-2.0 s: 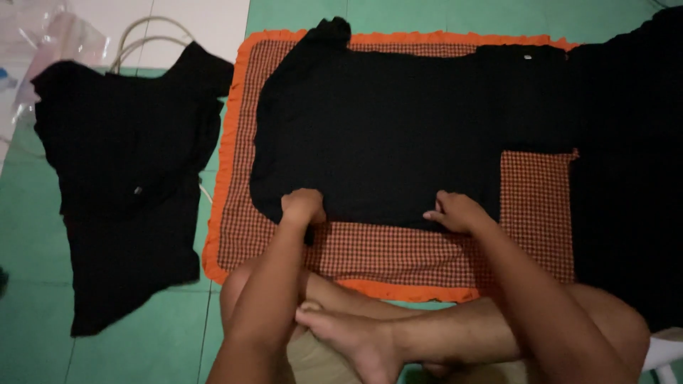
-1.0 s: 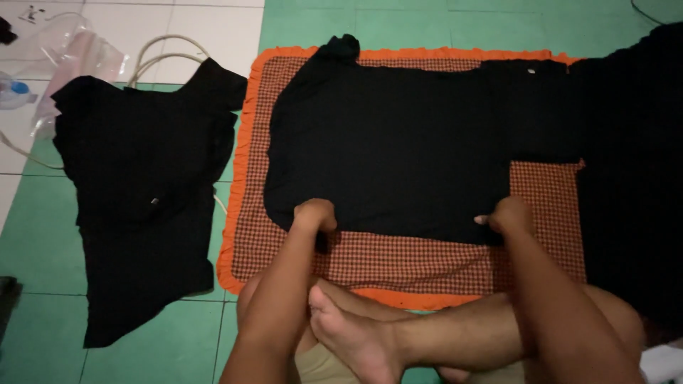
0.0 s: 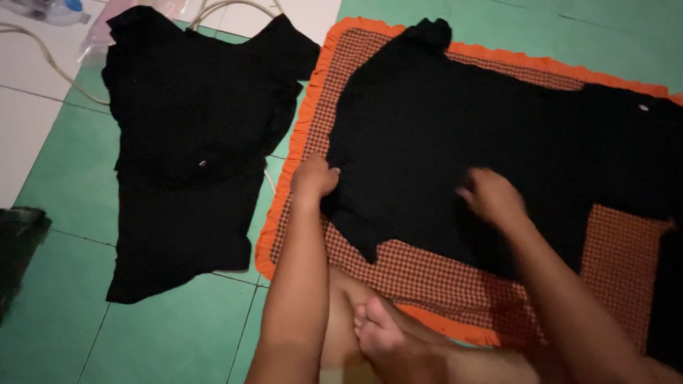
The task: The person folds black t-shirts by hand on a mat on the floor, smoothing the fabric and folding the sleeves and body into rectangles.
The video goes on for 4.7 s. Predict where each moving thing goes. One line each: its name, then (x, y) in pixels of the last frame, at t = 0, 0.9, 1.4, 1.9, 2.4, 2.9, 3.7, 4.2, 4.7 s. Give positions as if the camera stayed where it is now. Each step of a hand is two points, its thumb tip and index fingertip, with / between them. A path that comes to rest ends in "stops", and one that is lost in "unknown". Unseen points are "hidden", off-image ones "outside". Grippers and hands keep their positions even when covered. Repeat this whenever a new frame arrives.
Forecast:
black t-shirt with yellow tag: (454, 160) (451, 157) (451, 156) (458, 166) (457, 168) (471, 173) (472, 176) (468, 175) (467, 173)
left hand: (338, 169)/(319, 165) (317, 153)/(308, 156) (316, 176)/(303, 176) (322, 199)/(315, 199) (334, 192)/(318, 191) (328, 224)/(346, 190) (325, 219)/(330, 222) (322, 195)/(307, 186) (317, 182)/(310, 175)
right hand: (460, 196)/(465, 186) (343, 91)/(338, 80) (339, 177)/(349, 177) (331, 216)/(335, 212) (350, 257)/(345, 219) (358, 243)/(347, 219) (365, 238)/(352, 215) (349, 265)/(340, 226) (349, 265)/(337, 229)

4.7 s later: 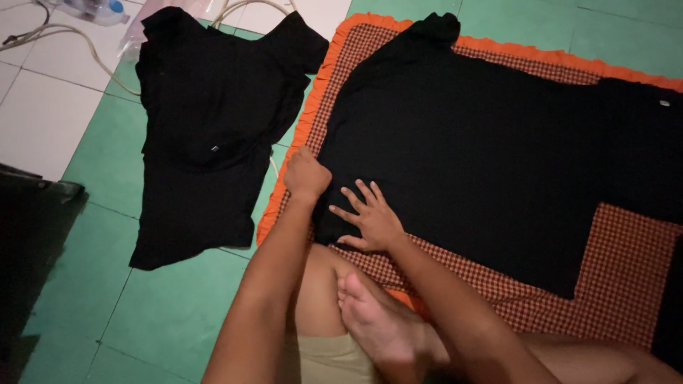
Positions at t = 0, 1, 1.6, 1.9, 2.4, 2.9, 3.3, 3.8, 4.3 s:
black t-shirt with yellow tag: (457, 158) (462, 155) (469, 158) (467, 156) (468, 154) (463, 155) (466, 154) (472, 150) (471, 146)
left hand: (313, 163)/(308, 157) (353, 161)/(342, 129) (353, 163)/(343, 130) (352, 162)/(340, 131) (404, 152)/(418, 116) (556, 111)/(554, 79) stops
right hand: (338, 242)/(329, 208) (353, 233)/(349, 201) (552, 221)/(591, 201) (552, 219)/(591, 200) (606, 160)/(623, 153) (625, 101)/(652, 82) (645, 82)/(645, 84) (610, 103)/(626, 89) (550, 194)/(587, 154)

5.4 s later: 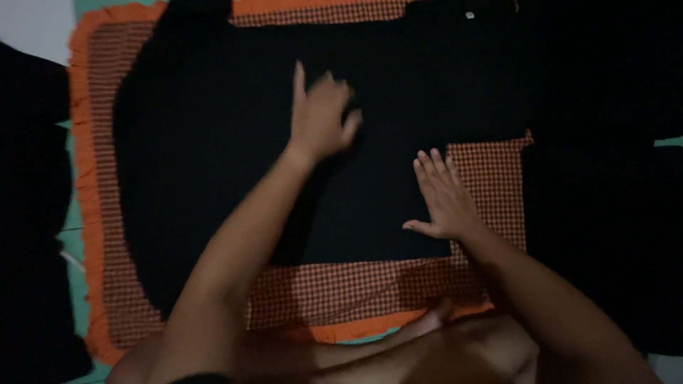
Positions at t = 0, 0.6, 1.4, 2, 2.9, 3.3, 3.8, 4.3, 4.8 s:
black t-shirt with yellow tag: (283, 144) (283, 144) (285, 148) (280, 149) (287, 146) (281, 141) (289, 135) (287, 130) (293, 111)
left hand: (358, 115)/(352, 91) (303, 267)/(297, 218) (221, 254)/(224, 258) (173, 242)/(129, 216) (216, 268)/(221, 247) (199, 253)/(207, 246) (197, 236)/(192, 231) (188, 209)/(190, 210) (202, 140)/(203, 142)
right hand: (402, 226)/(415, 162) (399, 233)/(409, 178) (418, 256)/(415, 200) (400, 244)/(400, 222) (413, 241)/(408, 233) (412, 241)/(412, 230) (439, 227)/(430, 225) (459, 193)/(454, 187) (439, 133)/(433, 130)

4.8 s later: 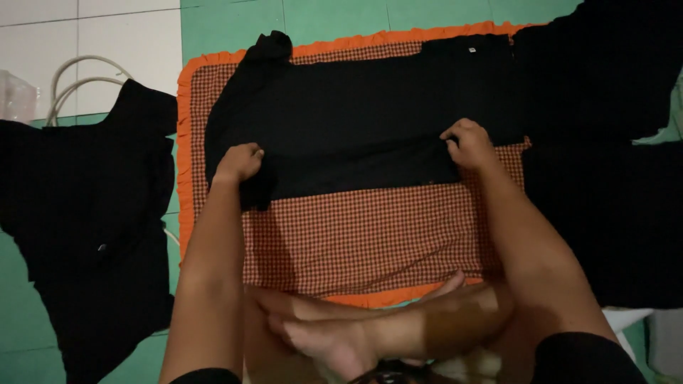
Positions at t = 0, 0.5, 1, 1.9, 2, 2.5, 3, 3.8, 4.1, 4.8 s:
black t-shirt with yellow tag: (331, 128) (330, 126) (335, 122) (314, 121) (312, 122) (303, 126) stops
left hand: (263, 151)/(262, 153) (259, 143)/(258, 148) (259, 127)/(258, 133) (209, 186)/(203, 179) (210, 192)/(202, 181) (213, 191)/(213, 167) (206, 199)/(210, 178) (209, 194)/(204, 184) (202, 182)/(205, 182) (204, 182)/(203, 182)
right hand: (449, 141)/(445, 139) (445, 141)/(442, 136) (453, 122)/(444, 117) (391, 155)/(392, 141) (356, 159)/(355, 141) (250, 168)/(239, 158) (241, 178)/(243, 152) (251, 155)/(248, 151) (244, 87)/(226, 75) (242, 112)/(230, 94)

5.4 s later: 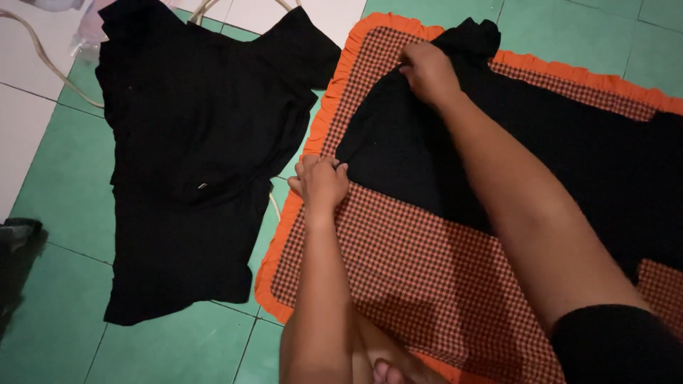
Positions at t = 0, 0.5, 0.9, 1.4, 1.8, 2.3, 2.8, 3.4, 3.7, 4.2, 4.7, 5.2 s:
black t-shirt with yellow tag: (493, 155) (493, 156) (494, 155) (494, 157) (497, 153) (497, 155) (496, 156) (501, 159) (501, 159) (508, 161) (504, 156) (558, 151)
left hand: (343, 165)/(337, 163) (346, 168)/(338, 168) (344, 166)/(340, 168) (345, 166)/(337, 167) (345, 162)/(337, 174) (344, 165)/(335, 163) (345, 165)/(344, 150) (438, 199)/(436, 163) (443, 205)/(436, 167) (359, 191)/(374, 173) (360, 178)/(366, 173) (377, 143)/(387, 139)
right hand: (403, 67)/(403, 64) (423, 122)/(447, 112) (451, 102)/(461, 87) (438, 89)/(441, 80) (425, 66)/(417, 59) (413, 115)/(415, 82) (380, 202)/(377, 164) (566, 239)/(589, 208) (576, 260)/(609, 224) (601, 283)/(607, 253) (615, 261)/(615, 250) outside

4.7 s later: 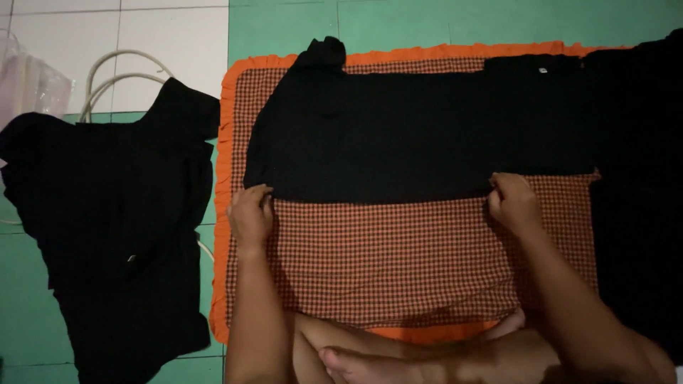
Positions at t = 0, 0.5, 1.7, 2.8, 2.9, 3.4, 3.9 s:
black t-shirt with yellow tag: (379, 135) (395, 120) (388, 202) (388, 203) (389, 201) (386, 203) (392, 208)
left hand: (266, 197)/(270, 192) (239, 167)/(247, 161) (268, 260)/(267, 255) (324, 233)/(322, 226) (326, 236)/(331, 209) (314, 268)/(312, 265) (296, 225)/(289, 213)
right hand: (495, 187)/(491, 178) (545, 154)/(540, 144) (503, 268)/(507, 261) (505, 240)/(504, 234) (507, 248)/(505, 245) (504, 253)/(501, 241) (518, 217)/(523, 202)

